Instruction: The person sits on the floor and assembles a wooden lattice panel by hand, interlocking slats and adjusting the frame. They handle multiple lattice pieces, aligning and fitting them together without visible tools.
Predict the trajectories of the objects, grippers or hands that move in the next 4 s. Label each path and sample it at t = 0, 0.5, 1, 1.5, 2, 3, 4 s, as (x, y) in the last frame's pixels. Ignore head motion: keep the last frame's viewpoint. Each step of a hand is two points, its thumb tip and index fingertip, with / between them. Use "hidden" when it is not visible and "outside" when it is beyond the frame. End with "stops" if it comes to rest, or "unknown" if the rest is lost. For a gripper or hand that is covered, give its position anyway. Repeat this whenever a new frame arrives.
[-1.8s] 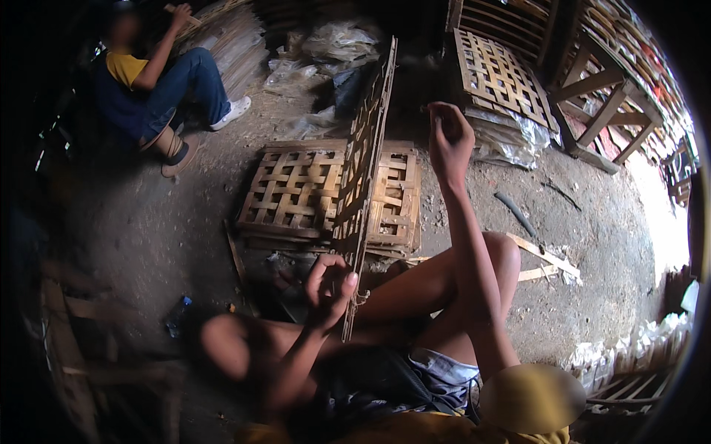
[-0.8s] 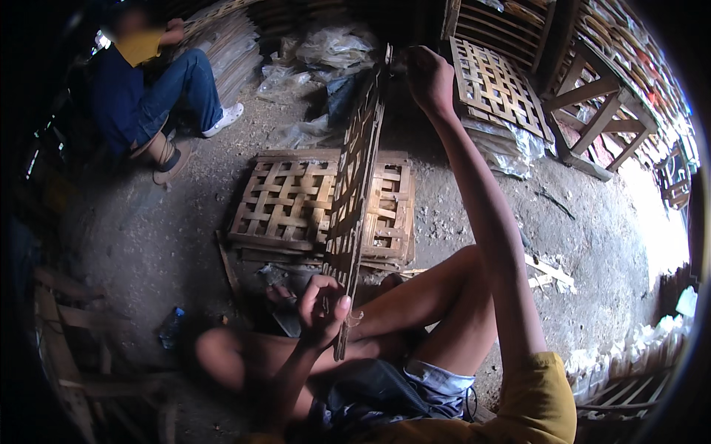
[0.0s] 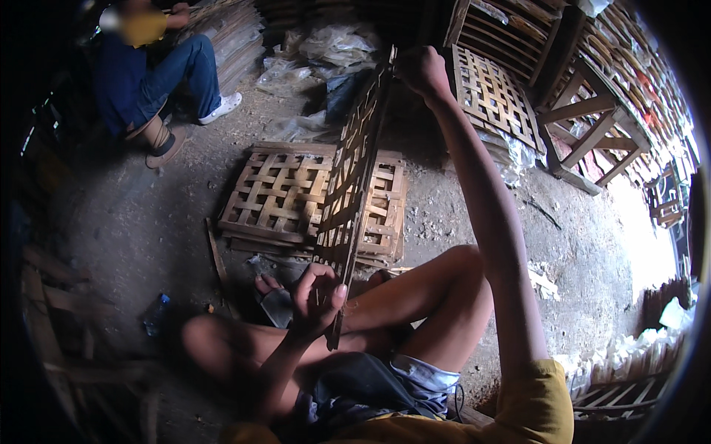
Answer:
woven bamboo lattice panel: (353, 183) (332, 183) (315, 183) (321, 175) (324, 174) (276, 192) (296, 195)
left hand: (345, 287)/(333, 281) (332, 275)/(323, 271) (318, 271)/(309, 268) (326, 276)/(315, 257) (329, 276)/(319, 267) (298, 273)/(289, 270) (331, 267)/(317, 261)
right hand: (402, 59)/(403, 66) (368, 98)/(364, 98) (374, 71)/(368, 72) (365, 55)/(363, 57) (356, 52)/(356, 54) (292, 134)/(290, 137) outside/(560, 426)

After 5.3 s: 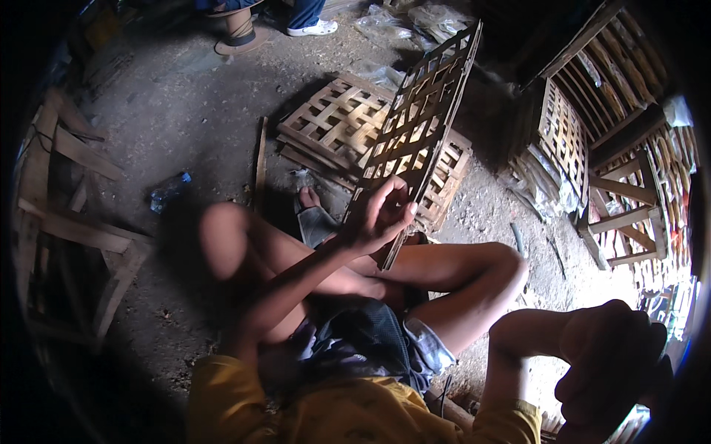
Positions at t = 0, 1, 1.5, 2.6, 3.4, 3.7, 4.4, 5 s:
woven bamboo lattice panel: (422, 131) (425, 126) (413, 117) (429, 128) (430, 135) (451, 157) (457, 155) (333, 129)
left hand: (417, 207)/(404, 200) (414, 208)/(403, 200) (414, 208)/(403, 197) (413, 217)/(408, 203) (416, 219)/(411, 211) (423, 247)/(414, 236) (422, 233)/(418, 216) (283, 136)/(293, 148)
right hand: (587, 426)/(591, 402) (494, 67)/(488, 59) (484, 57)/(477, 52) (497, 52)/(493, 55) (500, 74)/(497, 82) (542, 118)/(534, 118) (541, 170)/(535, 166) (421, 170)/(416, 168)

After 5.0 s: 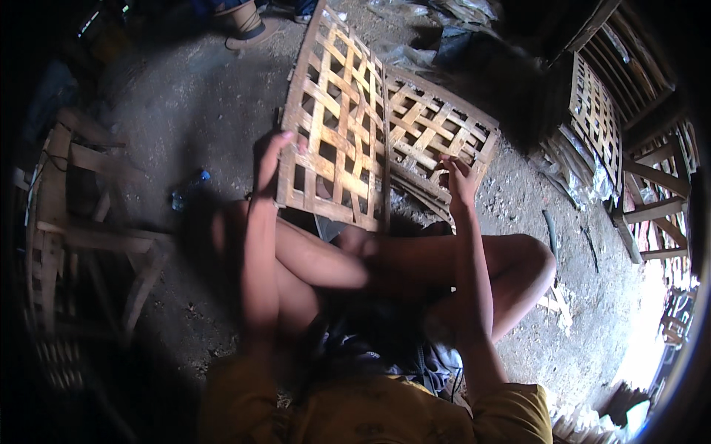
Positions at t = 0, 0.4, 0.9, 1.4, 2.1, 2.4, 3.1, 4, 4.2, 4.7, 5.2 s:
woven bamboo lattice panel: (339, 120) (337, 127) (349, 125) (358, 120) (370, 132) (379, 132) (382, 138) (363, 147) (365, 146) (372, 146) (373, 143)
left hand: (285, 132)/(298, 143) (282, 138)/(295, 133) (305, 150)/(308, 131) (305, 160)/(309, 133) (320, 179)/(329, 168) (315, 179)/(319, 185) (327, 189)/(318, 186) (321, 153)/(312, 144) (394, 198)/(389, 161) (394, 192)/(384, 155) (384, 182)/(374, 149)
right hand: (444, 159)/(439, 156) (428, 168)/(429, 157) (431, 169)/(430, 164) (433, 162)/(441, 176) (455, 158)/(464, 163) (461, 156)/(468, 161) (453, 158)/(463, 163) (442, 187)/(449, 190) (452, 195)/(456, 198) (446, 159)/(444, 154) (432, 154)/(437, 151)

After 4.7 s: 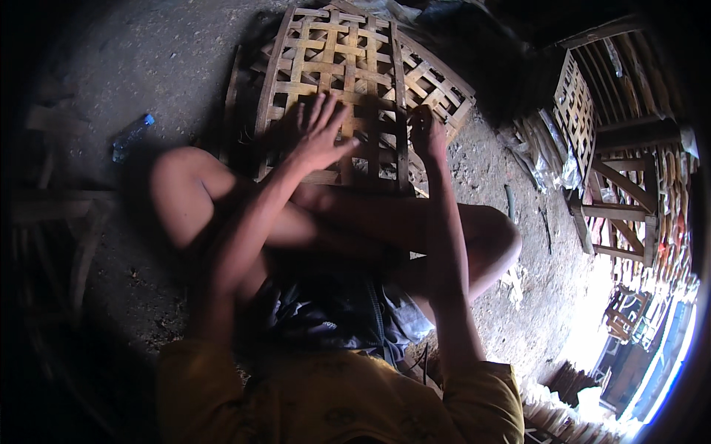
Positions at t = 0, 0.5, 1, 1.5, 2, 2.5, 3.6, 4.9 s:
left hand: (354, 146)/(348, 106) (344, 134)/(338, 98) stops
right hand: (415, 118)/(413, 113) (400, 111)/(404, 108) (410, 110)/(420, 108) (399, 93)/(404, 90) (403, 85)/(406, 85) (396, 74)/(398, 73) (363, 76)/(362, 72) (292, 70)/(292, 73)

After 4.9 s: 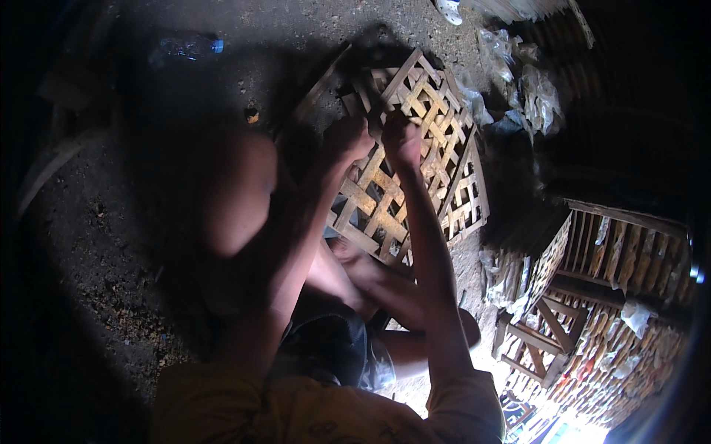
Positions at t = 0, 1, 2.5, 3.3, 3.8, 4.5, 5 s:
woven bamboo lattice panel: (407, 161) (405, 159) (388, 150) (394, 155) (389, 145) (399, 154) (408, 162)
left hand: (364, 135)/(361, 132) (370, 127)/(369, 112) (367, 100)/(360, 105) (386, 102)/(362, 81) (368, 112)/(365, 85) (344, 136)/(341, 101) (351, 157)/(360, 114)
right hand: (392, 119)/(388, 120) (402, 114)/(398, 111) (409, 230)/(410, 222) (405, 235)/(410, 224) (405, 230)/(408, 221) (408, 227)/(411, 217) (391, 204)/(392, 198)

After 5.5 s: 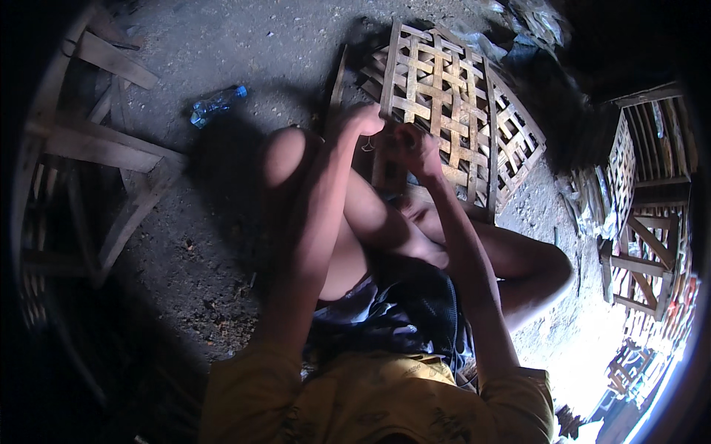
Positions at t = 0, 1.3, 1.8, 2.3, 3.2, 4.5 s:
left hand: (382, 123)/(373, 106) (375, 114)/(371, 112) (378, 111)/(375, 105) (385, 116)/(383, 112) (379, 115)/(376, 108) (415, 96)/(399, 88)
right hand: (397, 135)/(396, 130) (395, 123)/(401, 114) (397, 118)/(396, 115) (399, 94)/(402, 84) (387, 83)/(392, 80) (468, 127)/(465, 121)

